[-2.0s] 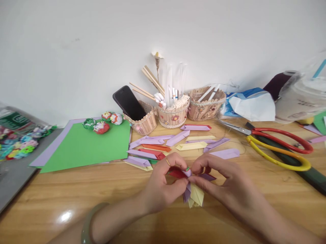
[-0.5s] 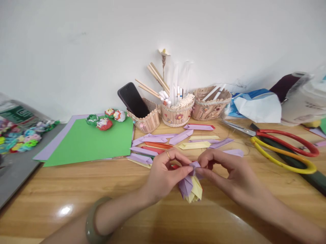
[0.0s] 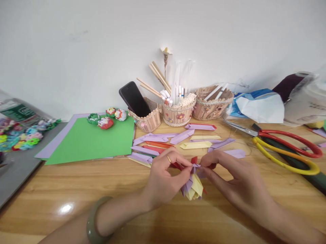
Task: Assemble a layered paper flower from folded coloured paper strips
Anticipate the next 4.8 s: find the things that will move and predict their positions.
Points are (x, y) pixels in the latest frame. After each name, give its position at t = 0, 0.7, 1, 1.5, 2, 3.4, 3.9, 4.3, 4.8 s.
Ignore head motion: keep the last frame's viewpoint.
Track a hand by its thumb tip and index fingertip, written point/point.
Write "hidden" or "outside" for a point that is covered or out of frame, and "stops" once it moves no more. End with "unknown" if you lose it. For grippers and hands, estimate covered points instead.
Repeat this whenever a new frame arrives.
multicoloured paper flower: (193, 180) (199, 179) (196, 165) (195, 164) (192, 163) (194, 173) (195, 174) (195, 175) (196, 177)
left hand: (191, 167)/(192, 169) (189, 158)/(191, 156) (189, 159)/(190, 161) (183, 159)/(189, 161) (179, 155)/(183, 157) (194, 164)/(189, 159) (194, 165)/(189, 160) (193, 165)/(189, 160) (196, 167)/(192, 163)
right hand: (203, 167)/(202, 172) (204, 167)/(197, 167) (210, 160)/(206, 161) (202, 156)/(209, 169) (201, 157)/(207, 169) (198, 166)/(196, 162) (201, 165)/(197, 161) (202, 167)/(198, 163) (201, 168)/(203, 173)

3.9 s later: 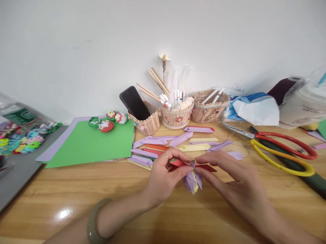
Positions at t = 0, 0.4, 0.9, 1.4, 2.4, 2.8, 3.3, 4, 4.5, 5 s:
multicoloured paper flower: (193, 176) (193, 176) (193, 179) (195, 185) (194, 180) (194, 180) (193, 181) (194, 168) (192, 166) (190, 164)
left hand: (192, 167)/(187, 162) (191, 167)/(188, 162) (194, 169)/(190, 165) (198, 178)/(189, 175) (190, 166)/(190, 166) (190, 166)/(188, 167) (191, 169)/(185, 170) (190, 169)/(196, 170) (182, 162)/(186, 163) (178, 156)/(180, 157)
right hand: (199, 167)/(195, 163) (200, 168)/(195, 165) (199, 169)/(200, 174) (198, 174)/(205, 180) (200, 170)/(197, 172) (195, 167)/(194, 170) (198, 171)/(197, 177) (197, 166)/(201, 175) (198, 161)/(204, 174) (198, 162)/(204, 174)

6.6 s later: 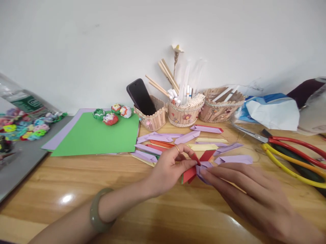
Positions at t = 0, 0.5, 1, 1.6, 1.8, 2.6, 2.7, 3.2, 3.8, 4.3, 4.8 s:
multicoloured paper flower: (202, 169) (201, 170) (204, 172) (202, 170) (206, 169) (199, 187) (198, 186) (203, 189) (208, 191) (209, 191) (209, 193)
left hand: (198, 161)/(195, 160) (200, 160)/(193, 158) (199, 167)/(197, 169) (197, 164)/(194, 166) (195, 161)/(192, 161) (197, 176)/(201, 166) (197, 171)/(200, 168) (207, 175)/(200, 170) (210, 179)/(201, 172) (209, 180)/(203, 174) (211, 183)/(203, 178)

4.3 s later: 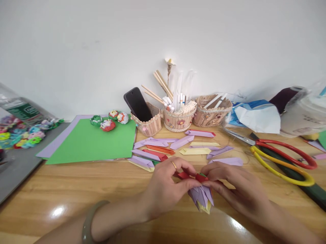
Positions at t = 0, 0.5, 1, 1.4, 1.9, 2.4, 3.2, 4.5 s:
multicoloured paper flower: (201, 192) (201, 194) (202, 197) (202, 198) (204, 199) (203, 196) (200, 198) (198, 186)
left hand: (201, 182)/(196, 176) (203, 184)/(195, 180) (206, 188)/(198, 186) (206, 189)/(198, 185) (205, 194)/(195, 186) (204, 184)/(191, 176) (201, 182)/(196, 177) (189, 173)/(192, 177)
right hand: (207, 180)/(207, 184) (206, 183)/(206, 186) (205, 187)/(208, 190) (206, 187)/(209, 190) (206, 189)/(209, 192) (200, 179)/(204, 179) (198, 180)/(202, 184) (201, 174)/(200, 179)

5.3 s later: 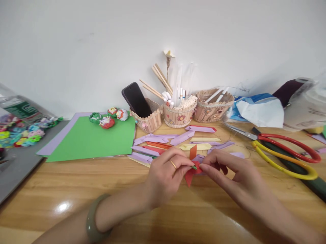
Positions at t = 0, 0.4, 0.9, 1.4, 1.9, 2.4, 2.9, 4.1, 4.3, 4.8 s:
multicoloured paper flower: (195, 167) (194, 167) (196, 167) (196, 167) (198, 171) (204, 176) (200, 179) (201, 181) (203, 187) (204, 193)
left hand: (191, 164)/(196, 166) (191, 164)/(195, 166) (188, 162)/(194, 165) (185, 163)/(191, 166) (183, 157)/(187, 159) (189, 167)/(189, 165) (188, 167)/(195, 161) (196, 169)/(193, 167) (198, 172)/(195, 171) (204, 177)/(194, 170)
right hand: (200, 164)/(202, 174) (200, 164)/(206, 176) (201, 164)/(205, 173) (202, 166)/(211, 175) (216, 149)/(218, 159) (203, 161)/(199, 163) (201, 166)/(192, 162) (207, 171)/(202, 167) (205, 175)/(206, 178) (201, 172)/(204, 179)

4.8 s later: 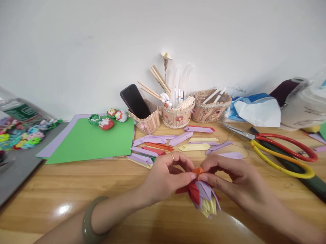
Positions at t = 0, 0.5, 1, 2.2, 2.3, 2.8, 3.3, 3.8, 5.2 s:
multicoloured paper flower: (202, 192) (200, 185) (199, 183) (192, 168) (192, 168) (191, 169) (197, 171) (197, 179) (197, 189)
left hand: (201, 177)/(192, 171) (191, 169)/(193, 170) (194, 169)/(190, 168) (189, 167)/(192, 169) (187, 165)/(190, 168) (183, 162)/(185, 166) (184, 157)/(183, 160) (193, 167)/(195, 163) (194, 171)/(190, 168)
right hand: (199, 172)/(201, 179) (205, 171)/(200, 173) (198, 170)/(197, 177) (197, 166)/(201, 177) (198, 166)/(201, 176) (198, 165)/(203, 177) (210, 149)/(207, 154) (200, 168)/(196, 166) (194, 167)/(194, 174)

